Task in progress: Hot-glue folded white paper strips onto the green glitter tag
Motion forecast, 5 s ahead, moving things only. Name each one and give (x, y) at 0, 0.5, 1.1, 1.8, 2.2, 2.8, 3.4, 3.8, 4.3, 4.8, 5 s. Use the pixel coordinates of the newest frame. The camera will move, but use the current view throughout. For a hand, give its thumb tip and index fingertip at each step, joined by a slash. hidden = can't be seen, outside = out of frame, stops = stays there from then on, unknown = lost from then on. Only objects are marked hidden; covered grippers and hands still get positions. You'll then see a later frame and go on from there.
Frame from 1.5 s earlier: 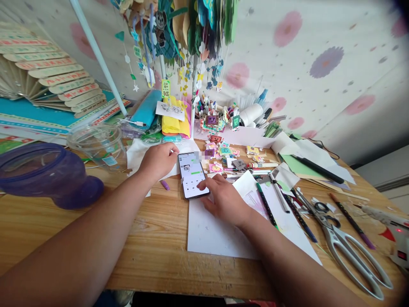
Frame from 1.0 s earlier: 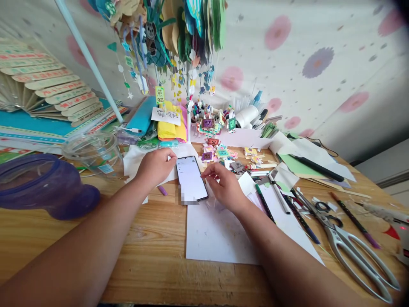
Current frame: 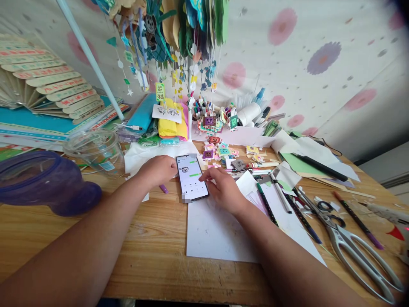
left hand: (175, 172)/(175, 178) (174, 170)/(173, 175) (174, 170)/(174, 176) (175, 169)/(175, 175) (174, 167)/(175, 174) (177, 170)/(187, 159) (173, 165)/(181, 161) (172, 164)/(180, 161) (170, 163)/(178, 161) (174, 167)/(182, 162) (175, 169)/(183, 162)
right hand: (211, 184)/(201, 182) (212, 185)/(205, 186) (202, 194)/(190, 188) (212, 178)/(207, 177) (217, 177)/(209, 175) (215, 179)/(207, 176) (212, 182)/(203, 182) (201, 187)/(192, 187) (204, 186)/(195, 184) (215, 175)/(211, 175) (215, 175)/(211, 175)

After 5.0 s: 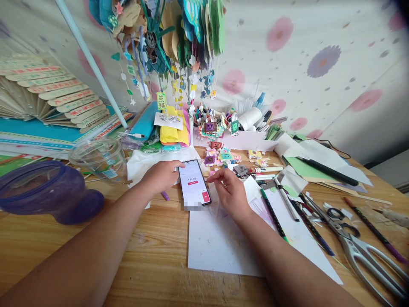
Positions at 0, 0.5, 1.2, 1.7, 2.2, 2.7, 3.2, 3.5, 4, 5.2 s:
left hand: (176, 175)/(185, 168) (177, 177)/(186, 171) (172, 169)/(180, 171) (173, 168)/(176, 175) stops
right hand: (217, 181)/(212, 181) (217, 181)/(212, 181) (217, 182)/(211, 183) (207, 192)/(199, 189) (207, 194)/(197, 190) (210, 192)/(200, 190) (205, 196)/(194, 191) (199, 201)/(186, 193) (207, 194)/(195, 188) (213, 190)/(203, 190)

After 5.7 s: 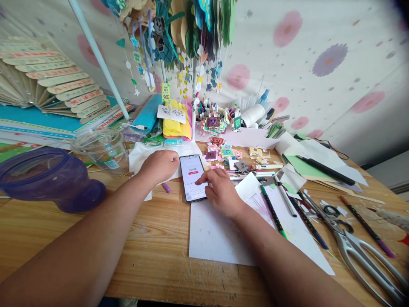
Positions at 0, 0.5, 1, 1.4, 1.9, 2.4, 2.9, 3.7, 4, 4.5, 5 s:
left hand: (174, 161)/(177, 168) (174, 162)/(177, 168) (174, 162)/(177, 168) (175, 162)/(177, 168) (175, 161)/(178, 167) (174, 161)/(177, 167) (174, 162)/(177, 167) (175, 166)/(183, 169) (178, 169)/(187, 171) (181, 169)/(188, 169) (270, 269)/(265, 276)
right hand: (210, 188)/(198, 184) (215, 185)/(205, 183) (212, 186)/(201, 181) (210, 186)/(201, 185) (212, 188)/(204, 191) (202, 194)/(191, 187) (212, 185)/(203, 185) (216, 179)/(212, 175) (219, 176)/(217, 172) (239, 162)/(236, 160) (267, 206)/(261, 198)

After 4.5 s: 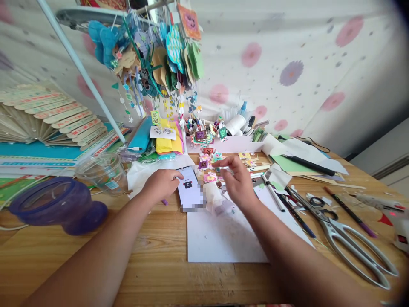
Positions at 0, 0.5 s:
left hand: (176, 182)/(183, 180) (255, 258)/(253, 266)
right hand: (223, 169)/(220, 167) (258, 205)/(252, 199)

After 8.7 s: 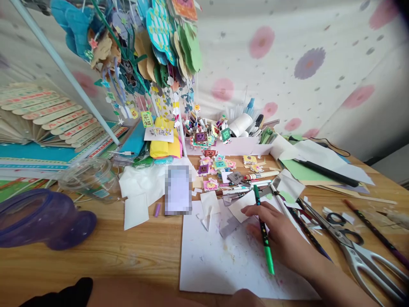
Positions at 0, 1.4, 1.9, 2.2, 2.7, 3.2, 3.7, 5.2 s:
green and black marker pen: (264, 230) (257, 217) (287, 208) (286, 233) (292, 205) (295, 204) (292, 205) (295, 211)
white paper strip: (244, 206) (242, 209) (264, 207) (258, 208) (257, 210) (256, 204) (255, 205) (258, 211)
right hand: (254, 224)/(247, 219) (251, 216)/(245, 210) (267, 199)/(272, 197) (261, 233)/(267, 225) (268, 202)/(275, 198) (268, 198)/(275, 194) (267, 198)/(274, 195) (267, 202)/(270, 197)

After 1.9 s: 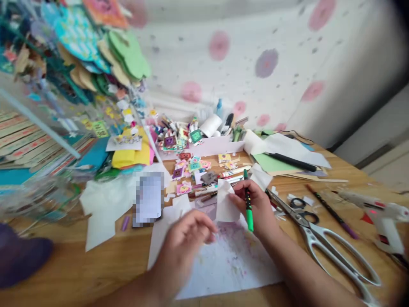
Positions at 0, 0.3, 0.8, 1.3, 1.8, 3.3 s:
green and black marker pen: (248, 201) (238, 226) (251, 198) (255, 196) (254, 197) (254, 203)
white paper strip: (228, 203) (213, 206) (218, 207) (222, 201) (223, 202) (223, 208)
left hand: (212, 230)/(219, 235) (199, 197)/(216, 197) (201, 207)/(202, 202) (128, 210)/(145, 203) (129, 213)/(144, 213) (139, 210)/(139, 215)
right hand: (231, 195)/(235, 192) (217, 230)/(221, 222) (229, 198)/(238, 193) (233, 194)/(239, 189) (233, 194)/(239, 190) (231, 198)/(234, 192)

